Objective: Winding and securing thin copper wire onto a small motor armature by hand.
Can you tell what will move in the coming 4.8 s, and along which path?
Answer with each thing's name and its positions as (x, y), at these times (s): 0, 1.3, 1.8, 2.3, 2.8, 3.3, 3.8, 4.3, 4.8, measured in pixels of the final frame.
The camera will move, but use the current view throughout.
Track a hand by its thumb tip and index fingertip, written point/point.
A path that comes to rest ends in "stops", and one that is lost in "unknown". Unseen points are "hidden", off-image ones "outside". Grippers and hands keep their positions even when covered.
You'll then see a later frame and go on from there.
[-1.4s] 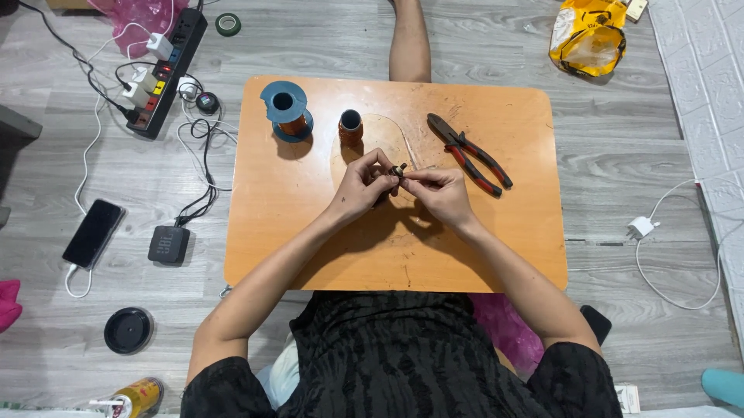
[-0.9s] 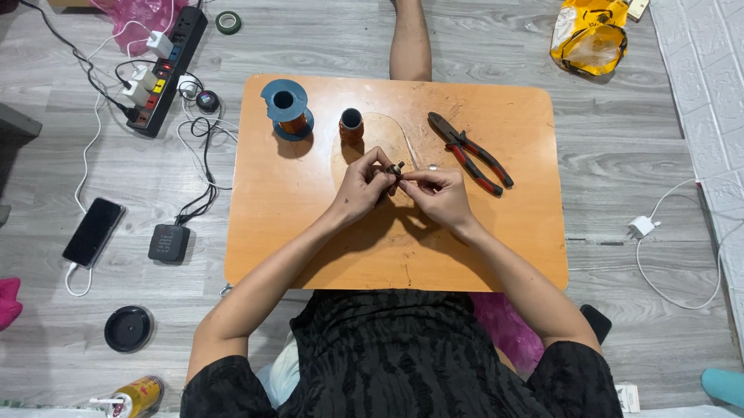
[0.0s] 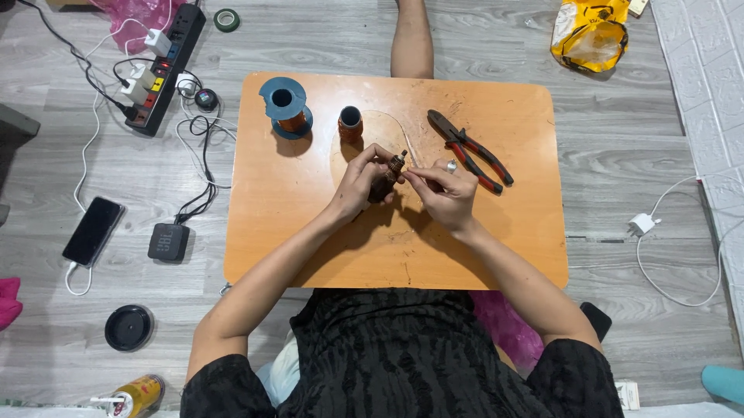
right hand: (405, 173)/(409, 170) (406, 172)/(403, 164) (406, 174)/(401, 173) (402, 177)/(397, 174) (408, 172)/(392, 169) (403, 175)/(390, 168) (414, 171)/(401, 168) (411, 168)/(407, 162) (411, 168)/(407, 164)

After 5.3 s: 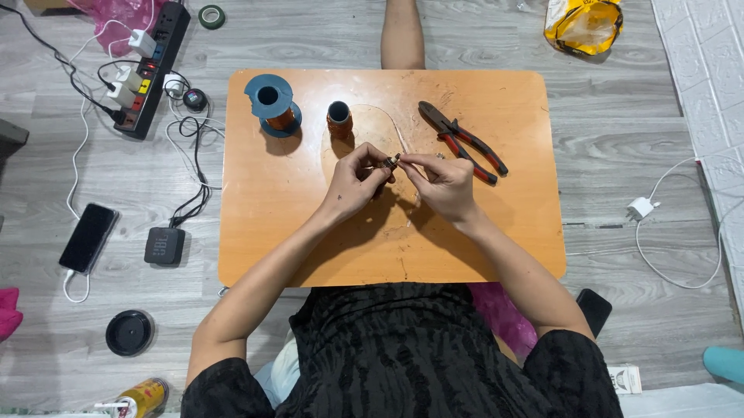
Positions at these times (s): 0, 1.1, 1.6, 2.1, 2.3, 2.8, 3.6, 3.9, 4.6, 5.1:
small motor armature: (384, 172) (381, 176) (379, 170) (369, 161) (360, 155) stops
thin copper wire strand: (398, 160) (396, 159) (397, 157) (400, 151) (400, 151) (396, 155) (399, 151) (409, 147) (396, 162) (405, 152)
left hand: (384, 171)/(388, 164) (382, 169)/(389, 163) (383, 170)/(387, 162) (387, 172)/(386, 150) (388, 162)/(377, 147) (393, 162)/(377, 146) (394, 166)/(383, 154) (387, 166)/(379, 153) stops
right hand: (405, 161)/(400, 158) (405, 162)/(402, 159) (404, 161)/(399, 158) (410, 153)/(407, 150) (410, 153)/(408, 149) (406, 157)/(402, 153) (408, 153)/(405, 150) (425, 145)/(421, 141) (407, 160)/(401, 159) (420, 149)/(417, 144)

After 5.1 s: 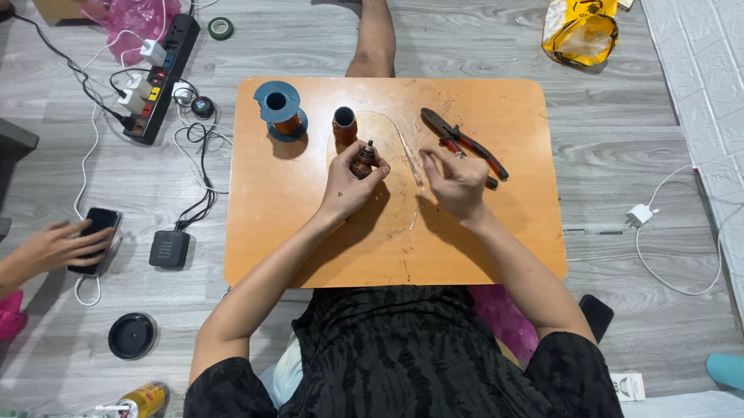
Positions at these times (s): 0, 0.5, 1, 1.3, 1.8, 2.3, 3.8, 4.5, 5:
small motor armature: (364, 163) (366, 164) (364, 161) (364, 161) (376, 169) (380, 176) stops
left hand: (387, 170)/(381, 161) (401, 175)/(390, 158) (389, 171)/(383, 156) (386, 170)/(382, 155) (384, 181)/(390, 146) (377, 171)/(392, 159) (382, 170)/(394, 165) stops
right hand: (423, 153)/(420, 148) (413, 161)/(412, 158) (415, 159)/(412, 156) (426, 153)/(421, 148) (415, 158)/(415, 156) (417, 158)/(413, 158) (414, 160)/(411, 163) (413, 159)/(410, 162) (400, 167)/(402, 159)

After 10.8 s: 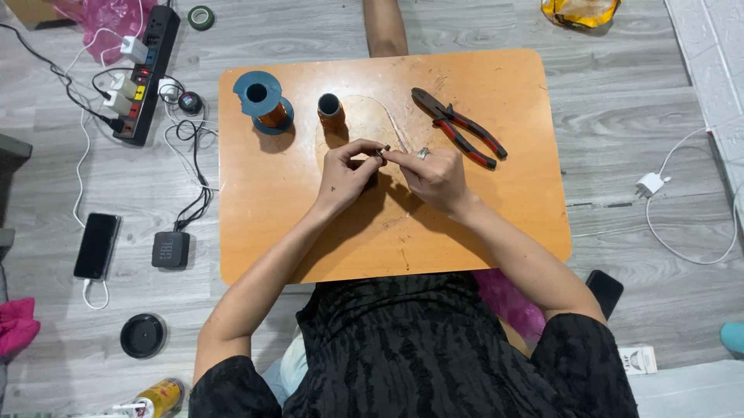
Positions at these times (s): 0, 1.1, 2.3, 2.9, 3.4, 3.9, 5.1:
thin copper wire strand: (382, 154) (381, 159) (391, 165) (390, 146) (394, 130) (391, 133) (385, 148)
left hand: (377, 160)/(385, 150) (372, 157)/(377, 145) (381, 171)/(389, 155) (377, 156)/(385, 143) (364, 144)/(375, 136) (359, 135)/(368, 129) (368, 141)/(371, 138)
right hand: (406, 155)/(385, 157) (399, 161)/(385, 156) (399, 161)/(393, 161) (401, 145)/(393, 146) (404, 131)/(399, 130) (395, 134)/(394, 136) (390, 152)/(386, 151)

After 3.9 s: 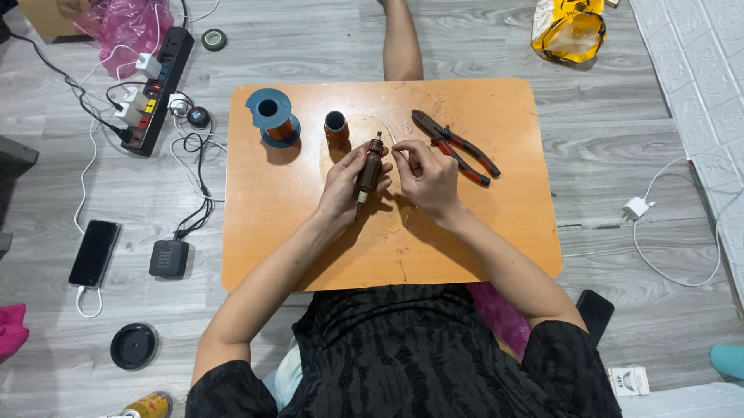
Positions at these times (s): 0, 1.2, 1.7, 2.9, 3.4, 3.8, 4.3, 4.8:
thin copper wire strand: (392, 149) (386, 163) (388, 167) (390, 153) stops
left hand: (360, 149)/(369, 145) (369, 155)/(373, 153) (369, 159)/(372, 154) (370, 157)/(375, 152) (371, 159)/(377, 154) (372, 164)/(378, 157) (378, 165)/(380, 158) (380, 165)/(381, 159)
right hand: (395, 149)/(394, 151) (390, 166)/(387, 165) (388, 171)/(386, 168) (392, 155)/(391, 155) stops

